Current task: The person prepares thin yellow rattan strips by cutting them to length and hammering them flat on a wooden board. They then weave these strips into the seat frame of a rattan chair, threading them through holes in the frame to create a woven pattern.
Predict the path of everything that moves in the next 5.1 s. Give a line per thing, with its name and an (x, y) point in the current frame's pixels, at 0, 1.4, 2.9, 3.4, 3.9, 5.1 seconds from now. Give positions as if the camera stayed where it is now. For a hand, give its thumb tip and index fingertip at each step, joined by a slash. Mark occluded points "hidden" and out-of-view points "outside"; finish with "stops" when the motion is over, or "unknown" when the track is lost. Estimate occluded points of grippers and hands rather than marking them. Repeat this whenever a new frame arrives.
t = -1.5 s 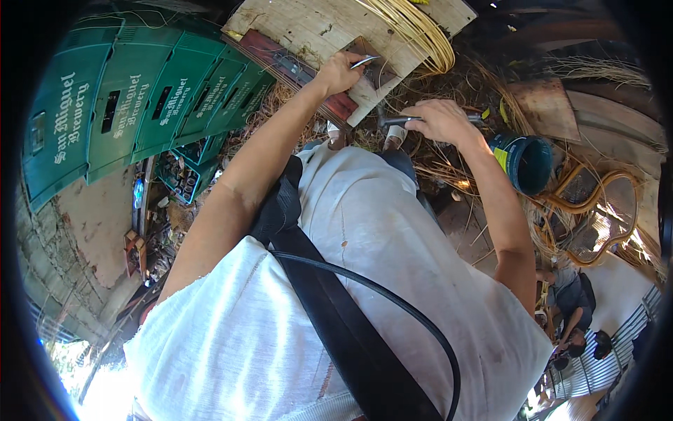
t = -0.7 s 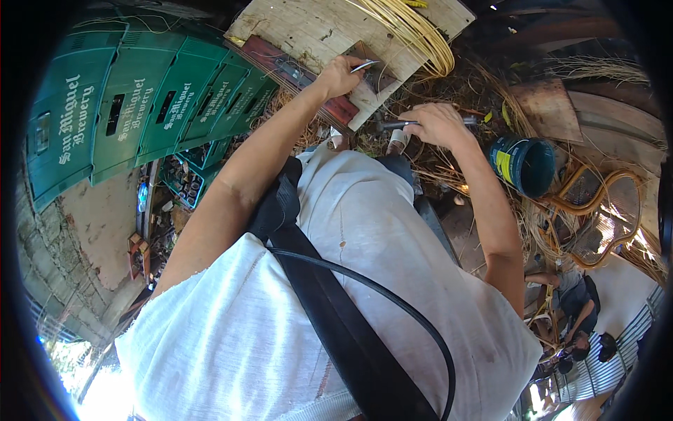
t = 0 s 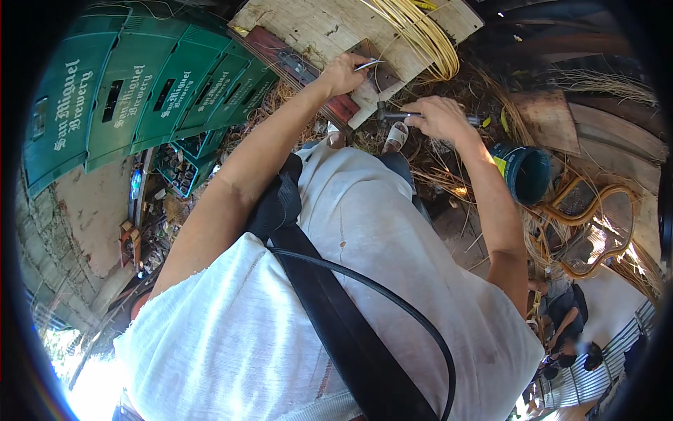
dark metal hammer: (421, 117) (430, 97) (389, 52) stops
small silver knife: (366, 65) (368, 67) hidden (307, 14) (284, 23) hidden
single thin yellow rattan strip: hidden hidden (387, 53) (379, 62) (366, 56) (376, 77)
right hand: (411, 122)/(407, 110) (425, 100)/(424, 95) (404, 79)/(403, 85) (398, 86)/(396, 91) (380, 68)/(381, 69) (384, 88)/(385, 91)

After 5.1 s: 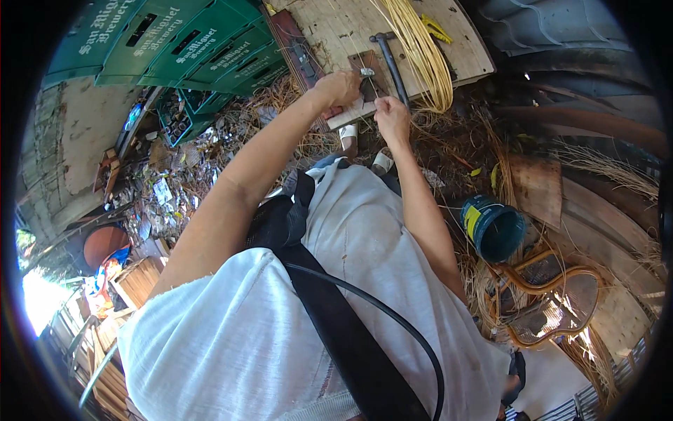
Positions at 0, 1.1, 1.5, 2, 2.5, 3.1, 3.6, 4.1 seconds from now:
single thin yellow rattan strip: (373, 88) (393, 138) (384, 112) (389, 132) (394, 140) (402, 161) (429, 144) (482, 111)
left hand: (358, 85)/(352, 84) (358, 87)/(356, 86) (362, 84)/(356, 84) (363, 82)/(353, 85) (359, 83)/(354, 82) (362, 84)/(351, 86) (361, 85)/(359, 84) (438, 157)/(434, 147)
right hand: (377, 101)/(378, 105) (424, 263)/(420, 268) (392, 136)/(407, 122) (408, 180)/(405, 179) (408, 168)/(421, 151) (433, 267)/(429, 268) (443, 316)/(443, 319) (441, 190)/(437, 184)

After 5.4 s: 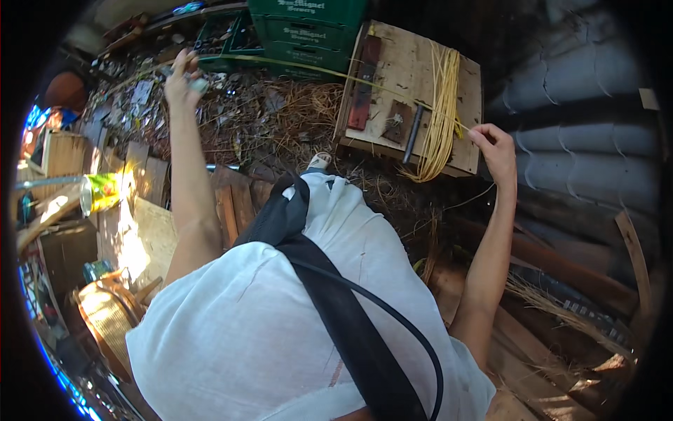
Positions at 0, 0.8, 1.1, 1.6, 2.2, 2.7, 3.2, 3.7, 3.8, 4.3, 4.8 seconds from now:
dark metal hammer: (414, 131) (414, 131) (414, 131) (414, 131) (414, 131) (414, 131) (414, 130) (415, 149) (415, 152) (418, 137) (415, 143)
small silver knife: (197, 84) (364, 93) (334, 87) (342, 102) (355, 95) (391, 125) (390, 120) (341, 102) (334, 113) (325, 107) (299, 109)
single thin yellow rattan strip: (331, 72) (404, 112) (424, 119) (374, 65) (387, 80) (406, 95) (406, 107) (362, 80) (359, 86) (346, 83) (330, 83)
left hand: (184, 55)/(187, 53) (369, 104)/(371, 105) (336, 99)/(337, 99) (347, 110)/(345, 113) (362, 106)/(360, 109) (385, 128)/(390, 126) (383, 126)/(390, 125) (350, 113)/(350, 112) (345, 120)/(345, 122) (333, 116)/(334, 118) (308, 116)/(309, 120)
right hand: (472, 133)/(473, 135) (450, 127)/(451, 127) (508, 160)/(509, 162) (449, 31)/(445, 14) (400, 122)/(403, 126) (434, 248)/(440, 243) (407, 138)/(416, 138) (407, 153)/(410, 159) (406, 157)/(408, 164) (413, 146)/(425, 138) (417, 151)/(424, 142)

